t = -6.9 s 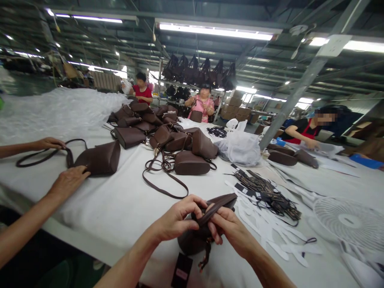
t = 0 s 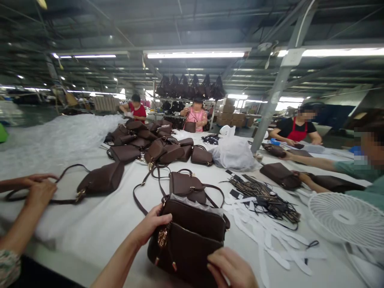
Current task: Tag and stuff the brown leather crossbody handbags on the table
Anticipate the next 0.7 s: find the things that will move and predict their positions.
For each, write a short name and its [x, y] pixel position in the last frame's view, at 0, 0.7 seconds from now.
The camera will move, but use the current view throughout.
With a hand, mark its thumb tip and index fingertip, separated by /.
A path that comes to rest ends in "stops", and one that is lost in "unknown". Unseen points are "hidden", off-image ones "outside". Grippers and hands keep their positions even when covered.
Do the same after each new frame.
brown leather crossbody handbag: [189, 240] [189, 260]
left hand: [172, 217]/[177, 207] [171, 238]/[181, 229]
right hand: [211, 263]/[205, 259] [215, 251]/[211, 240]

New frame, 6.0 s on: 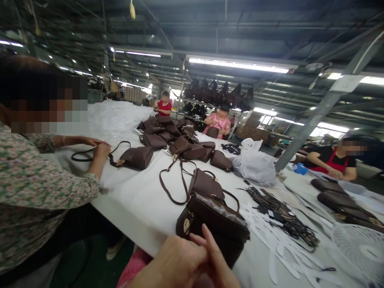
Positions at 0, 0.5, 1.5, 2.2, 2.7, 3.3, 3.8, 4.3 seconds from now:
brown leather crossbody handbag: [215, 228] [215, 228] [201, 221] [205, 226] [207, 229] [206, 223] [227, 211] [209, 218]
left hand: [202, 267]/[201, 278] [181, 222]/[181, 233] [186, 187]/[185, 188] [189, 198]/[188, 187] [190, 201]/[193, 189] [184, 189]/[187, 181] unknown

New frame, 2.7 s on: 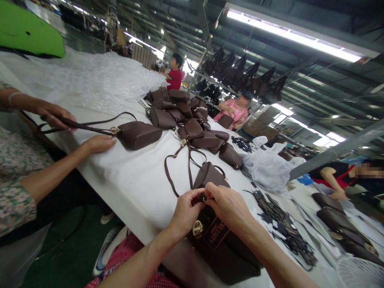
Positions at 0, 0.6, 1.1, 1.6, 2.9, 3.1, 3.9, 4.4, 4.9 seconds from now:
brown leather crossbody handbag: [223, 248] [228, 249] [245, 229] [222, 234] [231, 248] [230, 246] [227, 243] stops
left hand: [204, 206]/[210, 192] [202, 194]/[208, 184] unknown
right hand: [210, 199]/[208, 197] [205, 195]/[204, 203] [204, 197]/[205, 200] [206, 197]/[204, 199] [209, 194]/[205, 197] [207, 193]/[205, 200] [211, 191]/[208, 199] [212, 193]/[208, 198] [213, 194]/[210, 198]

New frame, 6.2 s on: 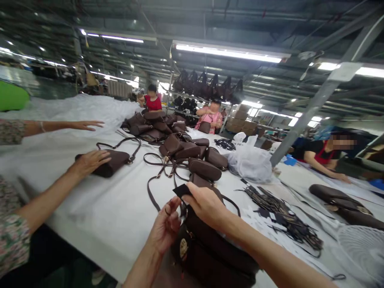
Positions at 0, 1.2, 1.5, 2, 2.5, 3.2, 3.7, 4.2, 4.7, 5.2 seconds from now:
brown leather crossbody handbag: [213, 256] [211, 257] [220, 256] [220, 258] [235, 267] [228, 256] [243, 256] [234, 242] [214, 226] [208, 219]
black hang tag: [183, 192] [174, 210] [139, 233] [174, 274] [186, 273] [184, 262] [192, 254] [183, 241] [178, 231] [175, 226]
left hand: [177, 203]/[177, 201] [176, 213]/[179, 206] [138, 232]/[143, 230] [200, 210]/[197, 222] [210, 213]/[208, 212] [202, 206]/[202, 208] [231, 151]/[222, 159] [226, 161]/[217, 162] [194, 140]/[200, 149] [201, 147]/[198, 149]
right hand: [187, 195]/[187, 198] [181, 217]/[183, 215] [214, 233]/[205, 221] [232, 255]/[215, 229] [232, 206]/[228, 206] [280, 191]/[285, 198] [275, 150]/[263, 144] [300, 204]/[291, 188] [215, 197]/[225, 198] [189, 179]/[193, 187]

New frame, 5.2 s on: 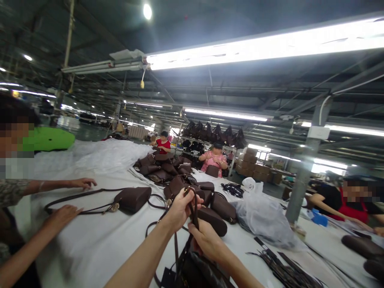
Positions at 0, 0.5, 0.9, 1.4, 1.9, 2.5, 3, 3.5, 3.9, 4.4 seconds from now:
brown leather crossbody handbag: [201, 274] outside [204, 287] [197, 279] [204, 285] outside [195, 264] outside outside outside
black hang tag: [168, 278] outside outside [159, 284] outside outside outside outside outside outside
left hand: [194, 192]/[193, 194] [175, 195]/[173, 202] [216, 219]/[213, 219] [200, 201]/[202, 212] [186, 194]/[184, 197] [218, 225]/[215, 218] [215, 239]/[220, 232] [221, 245]/[215, 242] [223, 244]/[211, 237] [220, 237]/[209, 233]
right hand: [186, 224]/[189, 234] [234, 249]/[242, 258] [212, 212]/[213, 214] [224, 216]/[217, 216] [222, 236]/[226, 246] [216, 214]/[218, 218] [216, 218]/[208, 207] [230, 233]/[222, 206] [256, 250]/[252, 243] outside

